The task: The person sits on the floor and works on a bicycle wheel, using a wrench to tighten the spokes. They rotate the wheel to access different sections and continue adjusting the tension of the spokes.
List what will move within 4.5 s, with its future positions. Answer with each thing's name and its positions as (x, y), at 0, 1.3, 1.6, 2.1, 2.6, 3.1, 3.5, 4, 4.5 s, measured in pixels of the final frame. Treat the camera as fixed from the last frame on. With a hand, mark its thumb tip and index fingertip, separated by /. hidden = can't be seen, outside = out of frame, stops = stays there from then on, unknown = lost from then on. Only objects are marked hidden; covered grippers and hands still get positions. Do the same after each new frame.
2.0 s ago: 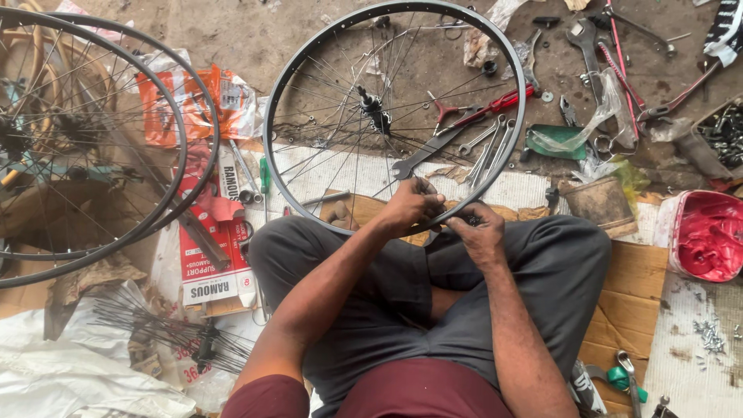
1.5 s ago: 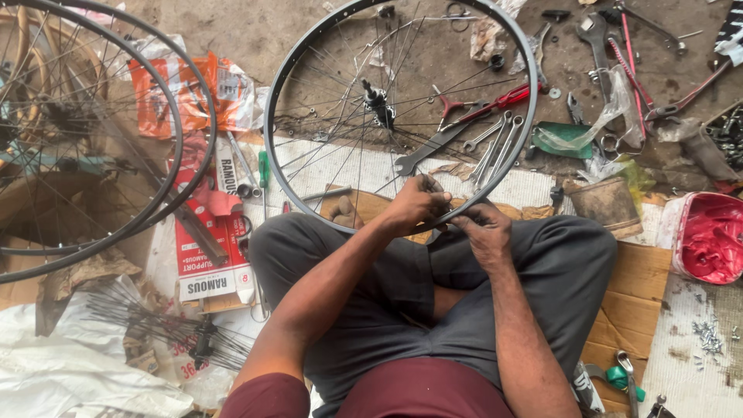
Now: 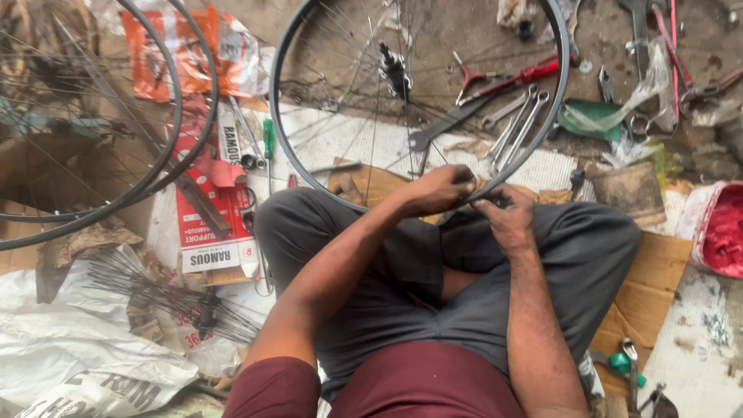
grey-rimmed spoked bicycle wheel: (416, 84) (420, 84) (419, 83) (418, 89) (417, 79) (415, 38) (408, 76) (392, 97) (381, 81)
left hand: (475, 183)/(468, 189) (477, 183)/(472, 187) (477, 184)/(471, 190) (479, 184)/(465, 189) (466, 210)/(467, 203) (431, 198)/(429, 196) (413, 201)/(413, 200) (417, 227)/(410, 227) (409, 126)/(407, 129)
right hand: (477, 203)/(478, 196) (482, 198)/(483, 191) (482, 199)/(483, 192) (484, 170)/(490, 166) (433, 113)/(442, 106) (429, 92)/(441, 100) (383, 164)/(379, 153) (427, 197)/(432, 188) (411, 182)/(413, 177)

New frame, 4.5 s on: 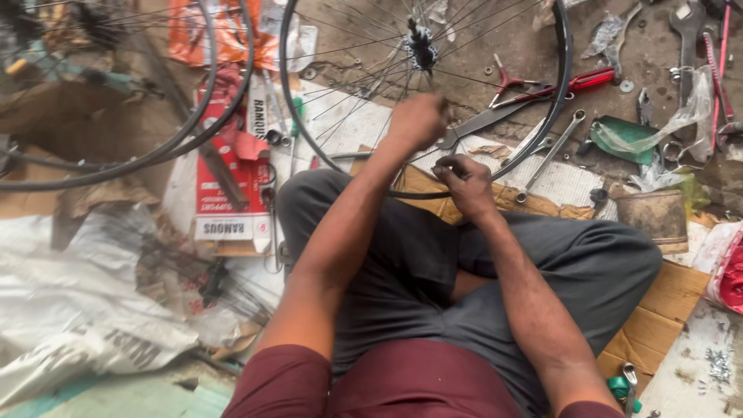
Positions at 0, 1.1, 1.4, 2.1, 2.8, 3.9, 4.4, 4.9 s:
grey-rimmed spoked bicycle wheel: (424, 60) (400, 59) (400, 56) (445, 88) (428, 108) (424, 122) stops
handful of small silver spoke nipples: hidden hidden hidden (560, 198) (520, 212) hidden (519, 202) (518, 200)
left hand: (446, 112)/(441, 114) (406, 70)/(403, 79) (416, 71)/(410, 72) (474, 177)/(467, 172) (489, 148)/(486, 155) (496, 155)/(487, 158) stops
right hand: (438, 170)/(441, 165) (423, 32)/(422, 28) (440, 193)/(446, 161) (575, 185)/(572, 173) (528, 184)/(525, 186) (497, 195)/(507, 191) (496, 192)/(505, 190) (494, 190)/(504, 189)

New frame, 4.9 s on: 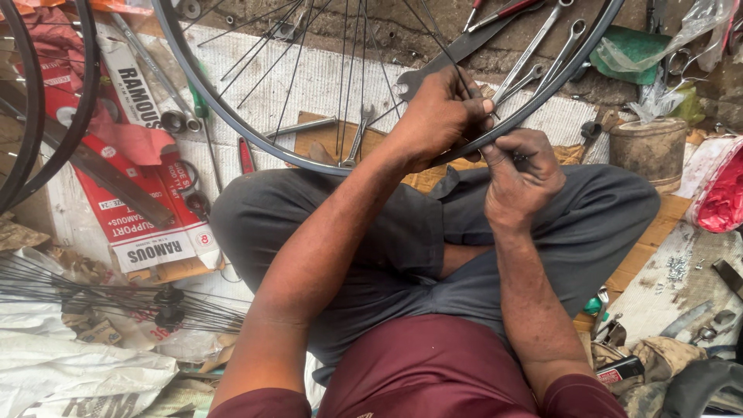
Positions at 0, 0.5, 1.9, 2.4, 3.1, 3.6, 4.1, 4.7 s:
grey-rimmed spoked bicycle wheel: (381, 52) (381, 41) (387, 11) outside outside outside outside outside
handful of small silver spoke nipples: (519, 157) (525, 146) (524, 141) hidden hidden hidden hidden hidden
left hand: (488, 98)/(475, 99) (486, 95)/(473, 99) (481, 92)/(455, 79) (496, 128)/(491, 124) (496, 119)/(481, 121) (505, 109)/(486, 116) (515, 99)/(492, 102) (515, 105)/(498, 108)
right hand: (486, 143)/(501, 143) (490, 136)/(515, 131) (485, 134)/(497, 127) (490, 145)/(504, 135) (488, 147)/(498, 133) (488, 135)/(499, 122) (492, 122)/(501, 113) (499, 131)/(509, 117)

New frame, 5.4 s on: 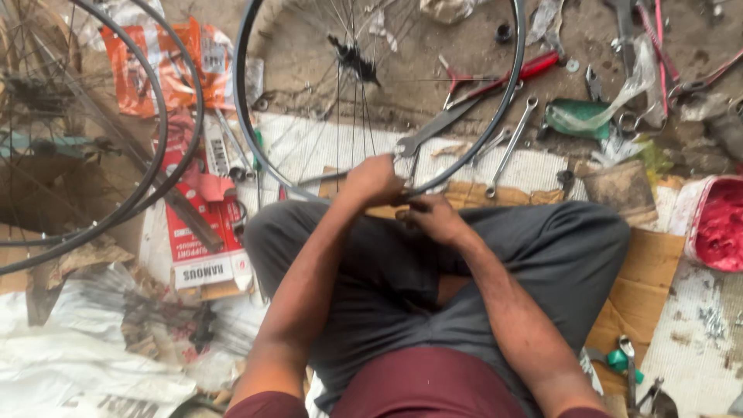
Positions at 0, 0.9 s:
left hand: (405, 182)/(391, 170) (410, 201)/(406, 199)
right hand: (401, 215)/(398, 207) (397, 168)/(402, 169)

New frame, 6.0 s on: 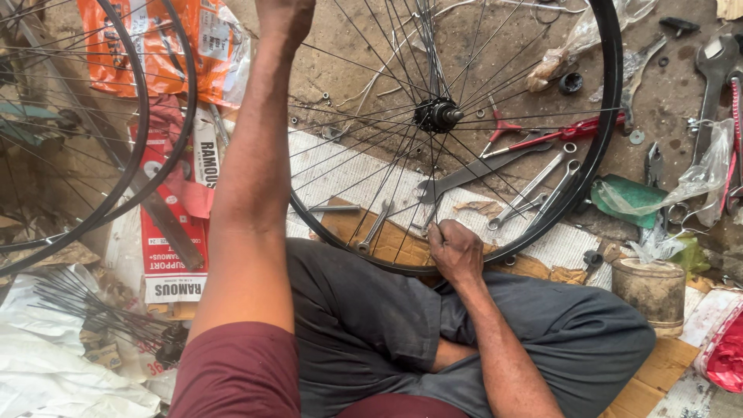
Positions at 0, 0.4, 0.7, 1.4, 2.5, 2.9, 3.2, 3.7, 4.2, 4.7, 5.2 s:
grey-rimmed spoked bicycle wheel: (441, 107) (443, 106) (444, 101) (447, 98) (461, 95) (460, 93) (462, 96) (464, 115) (461, 127) (452, 132) (452, 138)
right hand: (434, 227)/(444, 243) (435, 225)/(446, 241) (435, 221)/(445, 233) (439, 218)/(448, 231) (448, 205)/(458, 218) (451, 204)/(459, 221) (451, 203)/(458, 217) (453, 200)/(462, 212) (456, 199)/(466, 206) (478, 211)/(478, 206) (616, 234)/(624, 226)

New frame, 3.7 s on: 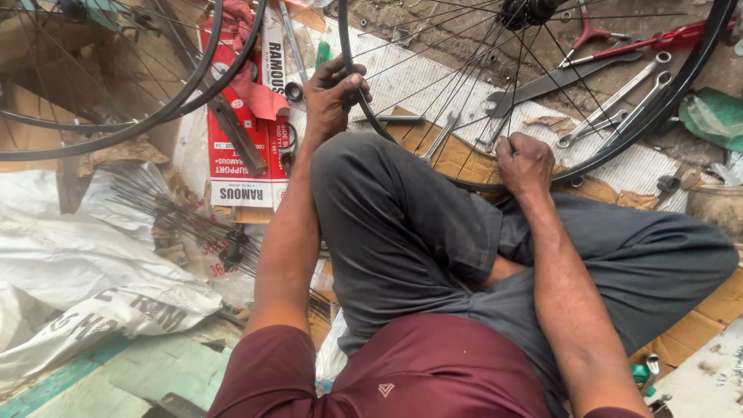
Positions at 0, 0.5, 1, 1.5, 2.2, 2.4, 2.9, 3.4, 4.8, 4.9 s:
grey-rimmed spoked bicycle wheel: (528, 41) (520, 62) (511, 64) (515, 61) (525, 35) (517, 49) (509, 54) (517, 43) outside outside
handful of small silver spoke nipples: hidden hidden hidden (661, 191) (631, 182) (623, 179) (600, 172) (603, 168) (614, 156) (610, 157)
left hand: (357, 78)/(350, 55) (413, 100)/(414, 85) (524, 141)/(522, 154) (558, 135)/(545, 137) (580, 119)/(569, 119) (584, 117)/(568, 111) (584, 114)/(566, 113) (583, 115)/(563, 111) (598, 131)/(580, 129) (595, 129)/(572, 128)
right hand: (504, 140)/(512, 154) (508, 140)/(516, 149) (530, 152)/(531, 147) (686, 167)/(696, 159) (609, 159)/(612, 152) (593, 164)/(600, 156) (570, 150)/(582, 151) (568, 145)/(588, 149) (581, 148)/(596, 138) (578, 150)/(592, 138)

